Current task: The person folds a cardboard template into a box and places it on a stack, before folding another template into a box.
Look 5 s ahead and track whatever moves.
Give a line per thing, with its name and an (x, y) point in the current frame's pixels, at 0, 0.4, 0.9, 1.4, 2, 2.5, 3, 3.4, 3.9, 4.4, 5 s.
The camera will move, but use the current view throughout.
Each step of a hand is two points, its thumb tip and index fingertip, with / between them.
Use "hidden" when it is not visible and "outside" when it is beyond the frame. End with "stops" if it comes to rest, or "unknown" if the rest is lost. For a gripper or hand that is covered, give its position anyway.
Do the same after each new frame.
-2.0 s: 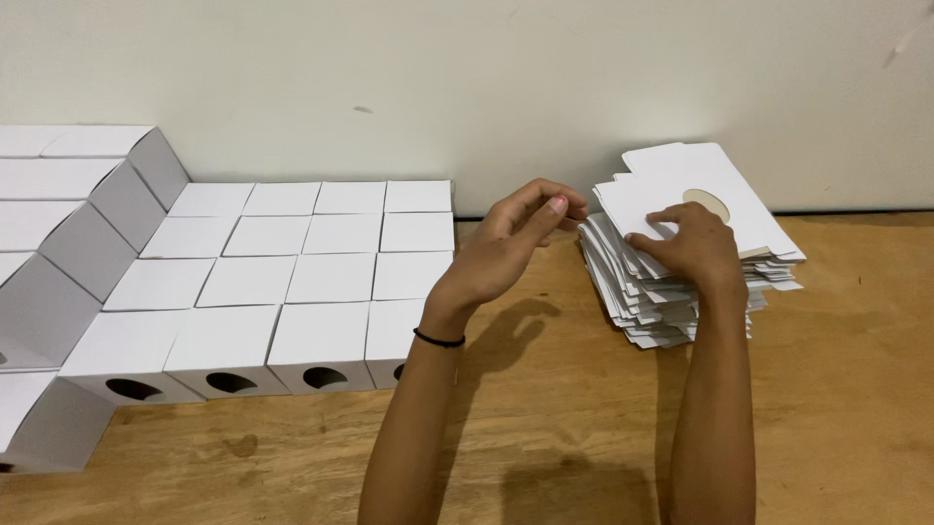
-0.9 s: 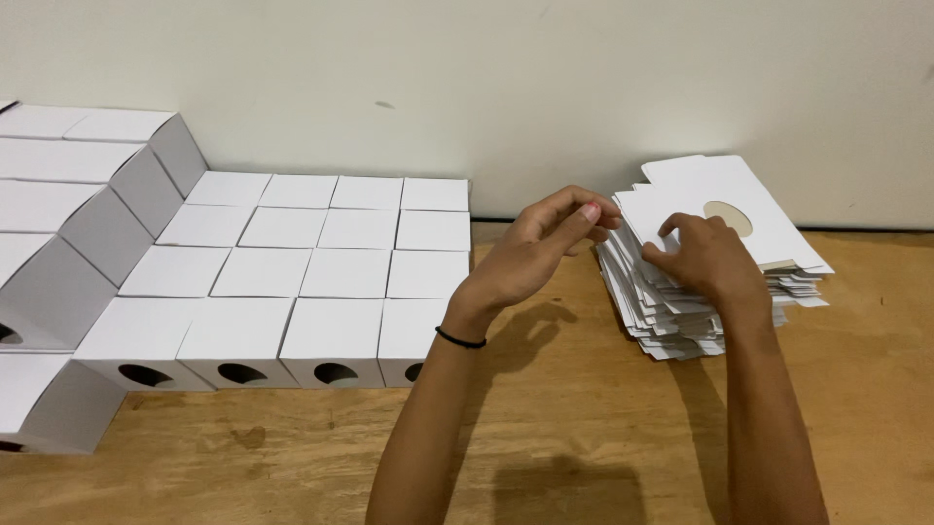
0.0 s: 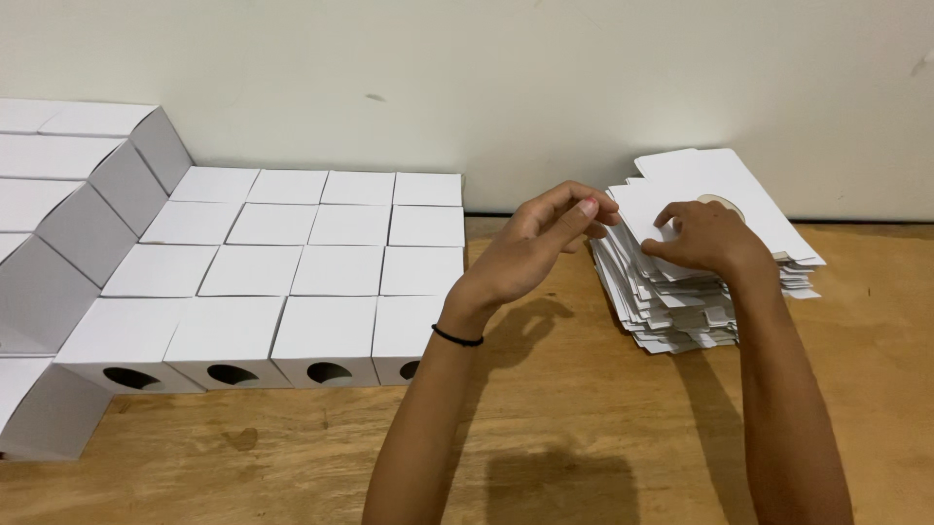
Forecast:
white cardboard box template with oval window: (709, 207) (709, 207) (716, 206) (718, 198) outside (743, 120) (596, 187) (625, 216) (677, 184) (709, 183) (663, 196)
left hand: (594, 210)/(614, 223) (622, 232)/(632, 222) (656, 224)/(649, 229) (652, 224)/(656, 228) (658, 227)/(638, 231) (565, 158)/(555, 115) (602, 201)/(626, 141) (605, 207)/(644, 143) (592, 206)/(615, 138) (575, 170)/(546, 216) (668, 206)/(556, 131)
right hand: (646, 255)/(657, 238) (632, 253)/(668, 236) (665, 267)/(685, 235) (669, 247)/(691, 221) outside (870, 183)/(828, 223) (643, 332)/(618, 252) (566, 357)/(635, 187) (631, 332)/(691, 205) (715, 215)/(748, 185) (712, 215)/(670, 205)

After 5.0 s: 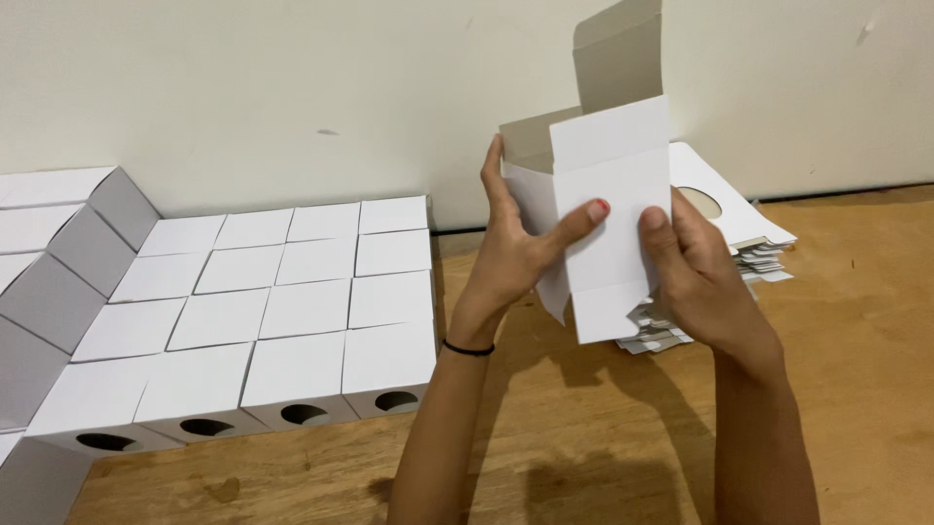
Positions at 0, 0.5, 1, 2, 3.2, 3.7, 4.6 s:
white cardboard box template with oval window: (598, 204) (565, 213) (645, 170) (654, 155) (602, 203) (616, 209) (611, 199)
left hand: (596, 216)/(494, 148) (537, 175)/(580, 173) (601, 257)/(581, 157) (600, 216)/(548, 178) (554, 197)/(551, 156) (586, 194)/(586, 189) (556, 186)/(566, 175)
right hand: (651, 217)/(615, 209) (606, 325)/(604, 217) (694, 194)/(720, 158) (697, 203)/(651, 218) (663, 207)/(670, 139) (654, 215)/(681, 154) (645, 222)/(691, 139)

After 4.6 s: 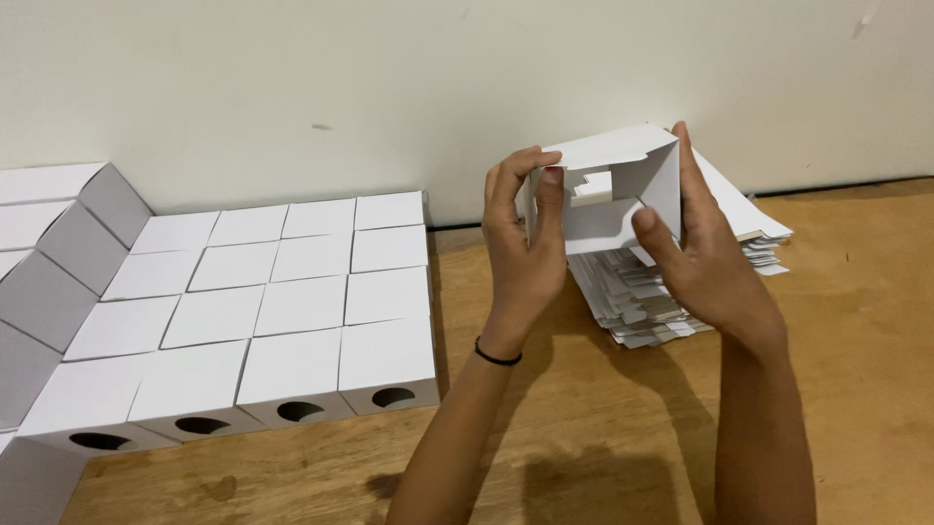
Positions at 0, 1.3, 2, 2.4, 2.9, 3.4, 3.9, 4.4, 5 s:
white cardboard box template with oval window: (606, 193) (634, 216) (645, 206) (645, 198) (574, 176) (592, 190) (590, 194) (628, 209) (625, 208)
left hand: (551, 179)/(561, 168) (572, 192)/(572, 147) (590, 198)/(602, 178) (588, 195)/(587, 164) (536, 189)/(519, 144) (571, 198)/(568, 140) (580, 202)/(572, 149) (593, 207)/(591, 149) (619, 227)/(577, 136)
right hand: (640, 215)/(686, 132) (677, 191)/(669, 200) (701, 186)/(698, 189) (699, 175)/(682, 169) (628, 239)/(620, 187) (603, 231)/(651, 215) (625, 224)/(632, 204) (638, 231)/(656, 162) (639, 215)/(714, 130)

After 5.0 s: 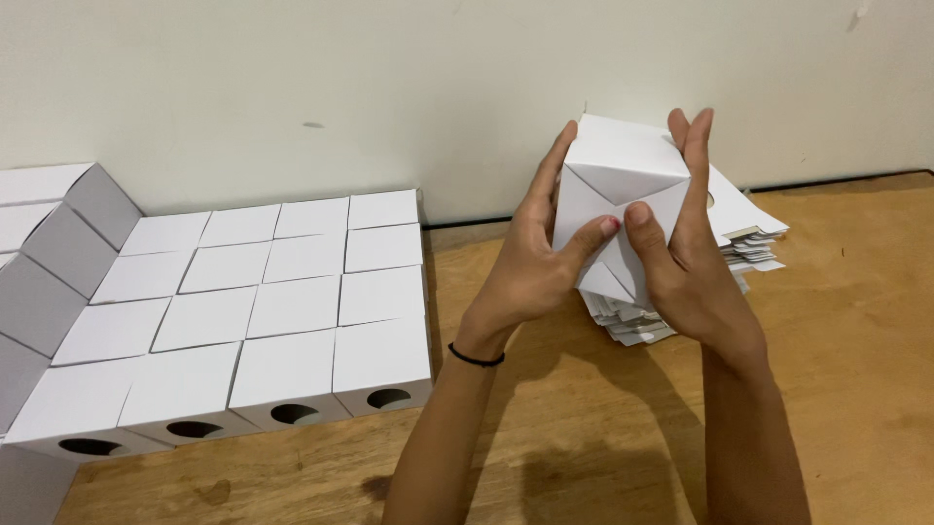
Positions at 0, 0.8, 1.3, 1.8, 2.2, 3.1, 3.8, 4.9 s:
white cardboard box template with oval window: (623, 204) (629, 195) (584, 164) (621, 122) (652, 136) (558, 161) (627, 168) (617, 211)
left hand: (617, 223)/(574, 131) (639, 232)/(595, 136) (594, 198)/(518, 136) (636, 250)/(519, 116) (599, 248)/(507, 107) (602, 226)/(565, 157) (609, 237)/(630, 161) (611, 294)/(595, 163)
right hand: (638, 211)/(713, 124) (688, 191)/(708, 137) (652, 208)/(667, 145) (747, 183)/(640, 160) (645, 241)/(772, 100) (595, 244)/(579, 204) (649, 200)/(654, 216) (712, 197)/(684, 228)

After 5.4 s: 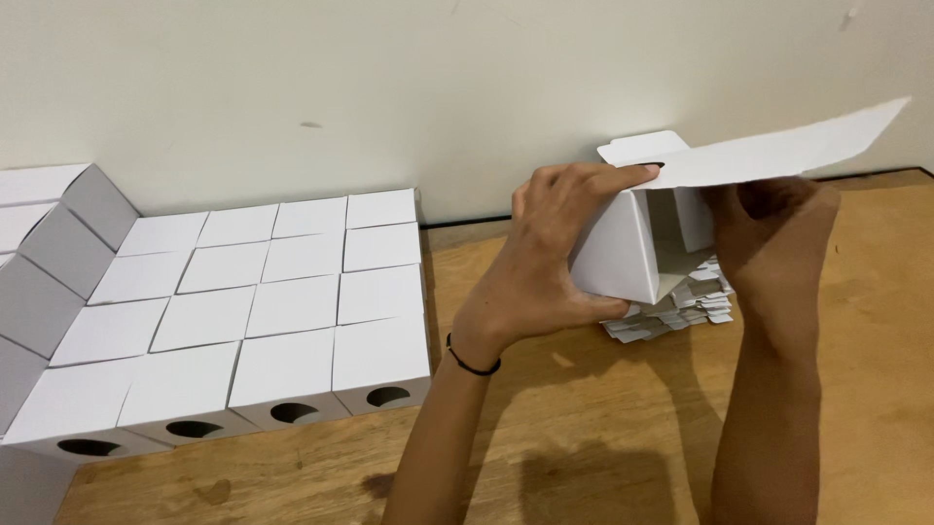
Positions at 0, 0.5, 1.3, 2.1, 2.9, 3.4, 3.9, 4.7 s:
white cardboard box template with oval window: (647, 226) (615, 210) (628, 250) (634, 252) (658, 241) (643, 238) (628, 244) (597, 262)
left hand: (634, 315)/(648, 188) (607, 291)/(604, 165) (576, 288)/(570, 167) (592, 266)/(591, 215) (639, 272)/(640, 254) (645, 270)/(636, 271) (571, 236)/(607, 237) (558, 192)/(558, 211)
right hand: (709, 175)/(726, 222) (682, 205)/(672, 241) (695, 351)/(664, 201) (671, 265)/(693, 150) (692, 279)/(718, 263) (653, 268)/(675, 270) (757, 232)/(720, 247) (611, 356)/(632, 237)

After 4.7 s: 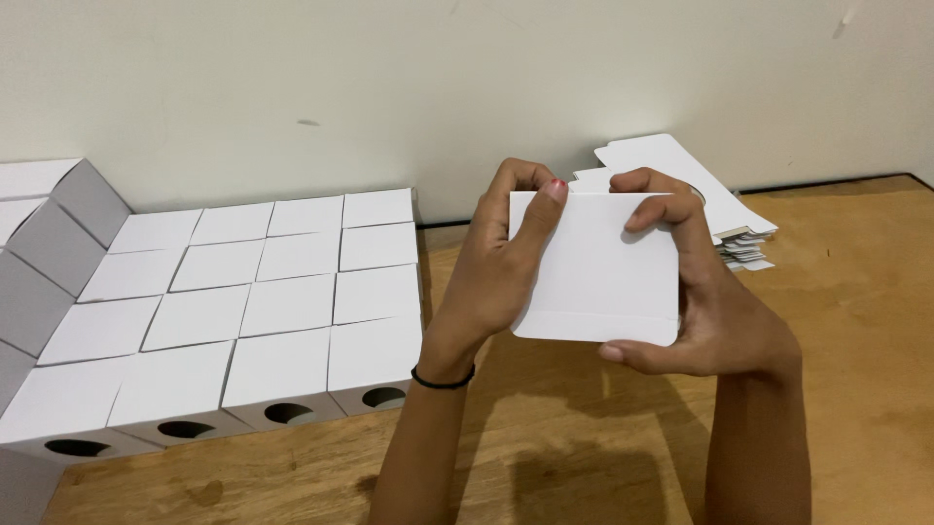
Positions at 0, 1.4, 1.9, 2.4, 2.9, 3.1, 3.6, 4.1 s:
white cardboard box template with oval window: (595, 262) (631, 244) (628, 249) (607, 264) (598, 264) (594, 261) (589, 223) (623, 216)
left hand: (556, 192)/(556, 211) (612, 226)/(606, 221) (608, 224)/(606, 204) (628, 284)/(596, 175) (630, 293)/(597, 182) (624, 274)/(596, 194) (544, 176)/(502, 176) (603, 269)/(593, 159)
right hand: (609, 357)/(630, 238) (640, 242)/(651, 230) (681, 227)/(662, 220) (637, 244)/(629, 222) (625, 265)/(605, 248) (642, 273)/(603, 231) (653, 259)/(672, 171) (617, 275)/(695, 136)

